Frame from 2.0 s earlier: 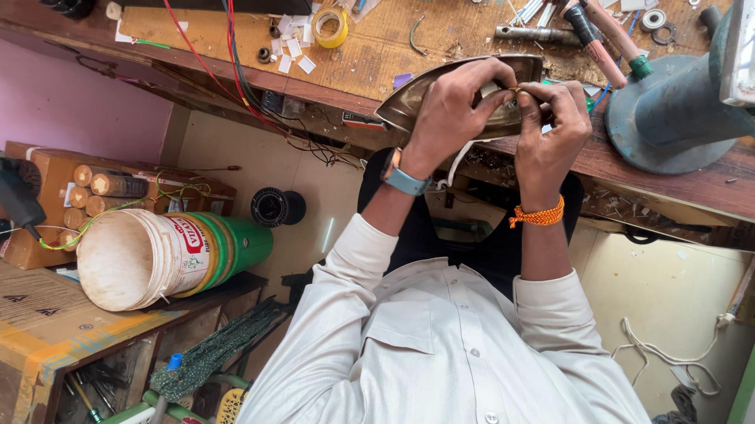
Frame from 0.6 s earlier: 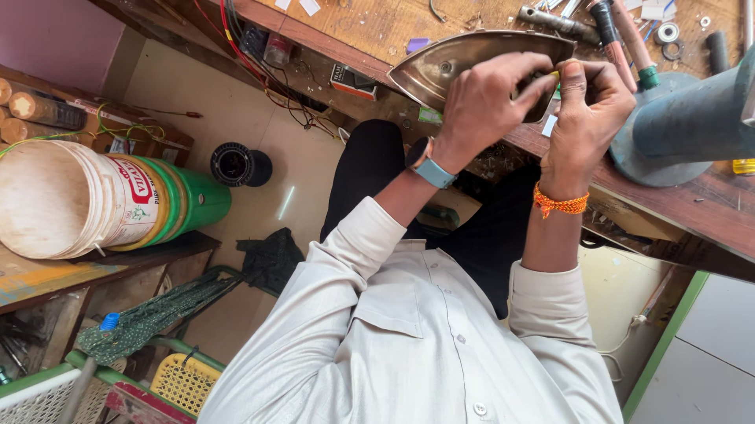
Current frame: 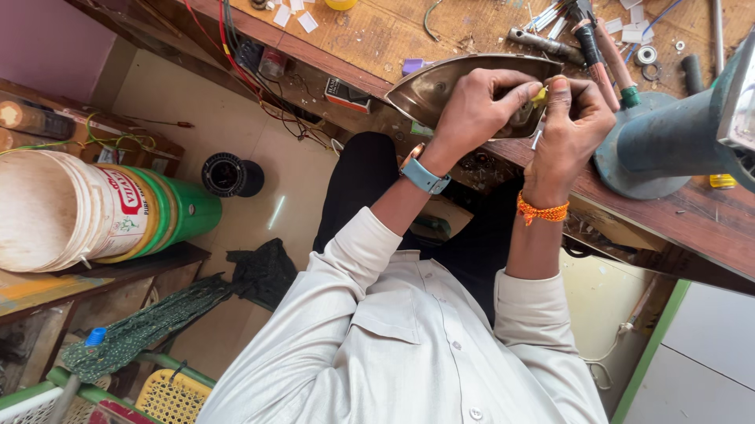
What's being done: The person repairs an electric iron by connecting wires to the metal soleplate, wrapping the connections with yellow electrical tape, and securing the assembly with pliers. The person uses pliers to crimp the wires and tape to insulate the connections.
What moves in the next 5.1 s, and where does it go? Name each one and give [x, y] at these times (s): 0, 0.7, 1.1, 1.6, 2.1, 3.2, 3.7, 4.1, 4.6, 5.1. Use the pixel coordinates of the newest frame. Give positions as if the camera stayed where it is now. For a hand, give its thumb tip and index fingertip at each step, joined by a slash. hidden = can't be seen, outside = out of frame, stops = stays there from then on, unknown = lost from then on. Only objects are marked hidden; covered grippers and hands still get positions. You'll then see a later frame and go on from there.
metal iron shell with purple handle: [474, 92] [475, 92] [474, 92] [470, 94] [465, 93] [462, 83] [464, 85] [451, 86] stops
wire wrapped in yellow tape: [540, 94] [538, 103] [538, 103] [539, 103] [531, 102] [517, 100] [516, 99] [508, 106] [509, 100] [502, 95]
left hand: [534, 89]/[538, 80] [543, 89]/[542, 79] [541, 91]/[546, 76] [523, 109]/[545, 72] [514, 123]/[528, 86] [508, 93]/[512, 80] [508, 101]/[515, 85] [499, 101]/[509, 90] [512, 88]/[508, 76] [491, 104]/[498, 86]
right hand: [558, 74]/[550, 88] [566, 87]/[572, 88] [553, 90]/[560, 88] [555, 102]/[551, 107] [547, 107]/[543, 108] [529, 109]/[533, 102] [525, 104]/[524, 102] [512, 109]/[518, 102] [512, 109]/[519, 99] [510, 103]/[514, 95]

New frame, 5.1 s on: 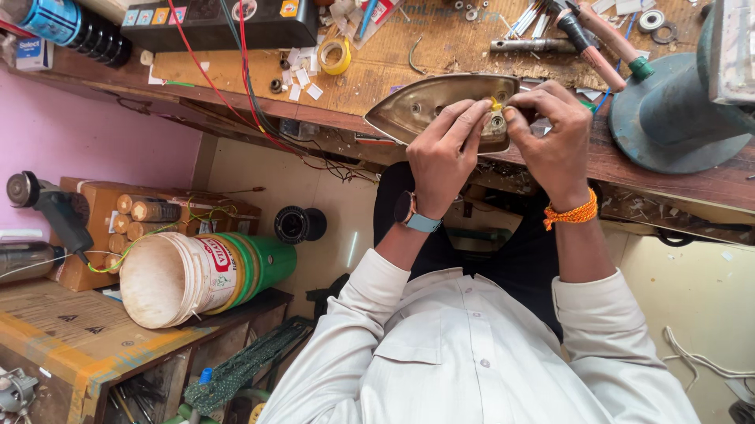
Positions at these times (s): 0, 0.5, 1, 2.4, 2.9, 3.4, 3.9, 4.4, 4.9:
metal iron shell with purple handle: [444, 112] [442, 115] [433, 115] [445, 112] [442, 111] [447, 111] [456, 114] [444, 91] [416, 113]
pink-handled pliers: [587, 33] [587, 33] [587, 33] [587, 33] [587, 33] [587, 33] [580, 14] [605, 79] [518, 198]
wire wrapped in yellow tape: [495, 106] [497, 113] hidden hidden hidden hidden [512, 100] [494, 100] [477, 100]
left hand: [485, 118]/[486, 101] [490, 115]/[494, 104] [486, 107]/[484, 85] [484, 107]/[491, 91] [509, 102]/[496, 100] [516, 96]/[505, 93] [491, 87]/[490, 50] [465, 73]/[460, 33] [440, 116]/[444, 62]
right hand: [509, 110]/[510, 102] [506, 111]/[513, 109] [484, 118]/[508, 95] [495, 114]/[514, 93] [496, 113]/[514, 90] [525, 107]/[526, 100] [549, 52]/outside [581, 99]/[558, 96] [513, 224]/[497, 197]

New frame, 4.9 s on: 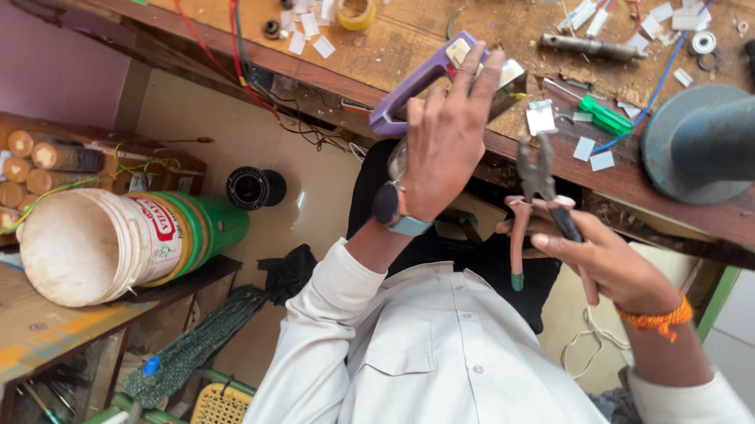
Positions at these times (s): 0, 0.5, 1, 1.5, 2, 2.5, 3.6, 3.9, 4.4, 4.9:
metal iron shell with purple handle: [446, 97] [442, 99] [442, 104] [440, 106] [444, 106] [439, 102] [457, 120] [457, 124] [458, 123] [463, 122]
pink-handled pliers: [545, 210] [519, 171] [515, 174] [522, 180] [524, 179] [535, 168] [618, 29] stops
left hand: [469, 104]/[494, 46] [450, 111]/[489, 40] [447, 119]/[477, 60] [446, 122]/[481, 76] [462, 113]/[487, 69] [454, 109]/[483, 63] [458, 100]/[441, 3] [459, 103]/[441, 4] stops
right hand: [537, 235]/[514, 202] [523, 196]/[487, 176] [523, 207]/[479, 182] [531, 203]/[490, 197] [525, 197]/[488, 194] [530, 167]/[504, 182] [483, 68]/[491, 65] [476, 62]/[491, 64] [480, 60]/[487, 59] [493, 73]/[486, 53]

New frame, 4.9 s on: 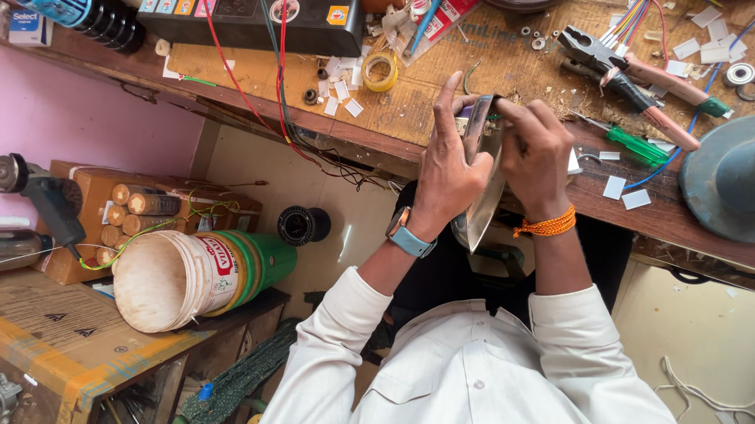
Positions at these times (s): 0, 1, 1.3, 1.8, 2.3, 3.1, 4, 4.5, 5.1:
left hand: [476, 153]/[450, 68] [477, 151]/[445, 72] [478, 152]/[446, 72] [476, 155]/[444, 74] [478, 155]/[445, 77] [479, 157]/[451, 79] stops
right hand: [512, 120]/[503, 102] [511, 121]/[498, 105] [513, 124]/[496, 114] [511, 123]/[498, 108] [492, 109]/[497, 103] [497, 109]/[502, 101] [494, 121]/[498, 109] [490, 114]/[500, 110] [492, 114]/[501, 102]

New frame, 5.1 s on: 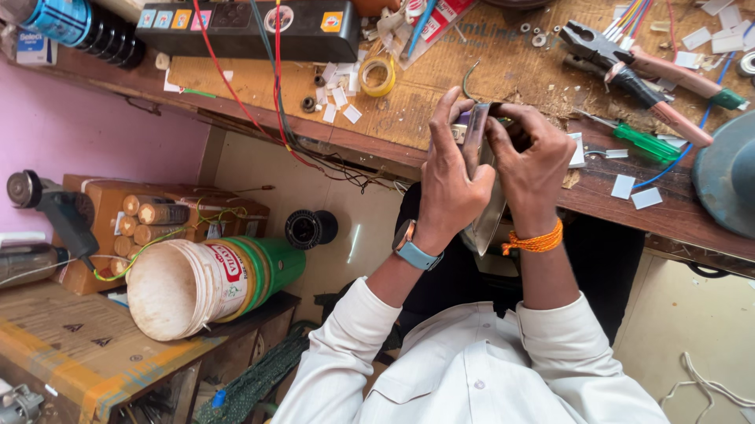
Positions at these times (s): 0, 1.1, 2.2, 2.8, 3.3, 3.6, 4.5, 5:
wire wrapped in yellow tape: hidden hidden [503, 114] [489, 118] [484, 121] [486, 121] [490, 119] [493, 117]
right hand: [492, 116]/[501, 104] [492, 114]/[498, 105] [505, 116]/[515, 107] [497, 121]/[499, 111] [494, 125]/[494, 114] [493, 121]/[492, 114] [568, 85]/[558, 83] [572, 94]/[562, 83]

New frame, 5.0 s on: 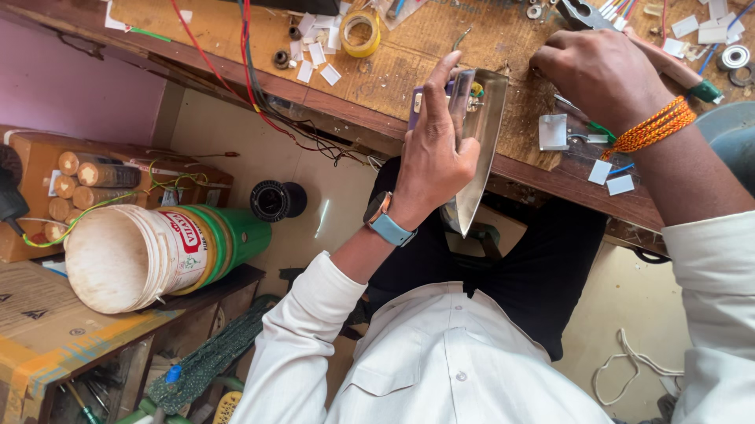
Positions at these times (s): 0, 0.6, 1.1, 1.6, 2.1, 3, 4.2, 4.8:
right hand: [555, 73]/[546, 61] [483, 87]/[490, 76] [475, 83]/[481, 73] [482, 89]/[485, 77] [481, 90]/[484, 81] [474, 79]/[490, 74] [472, 82]/[482, 70] [476, 81]/[482, 67]

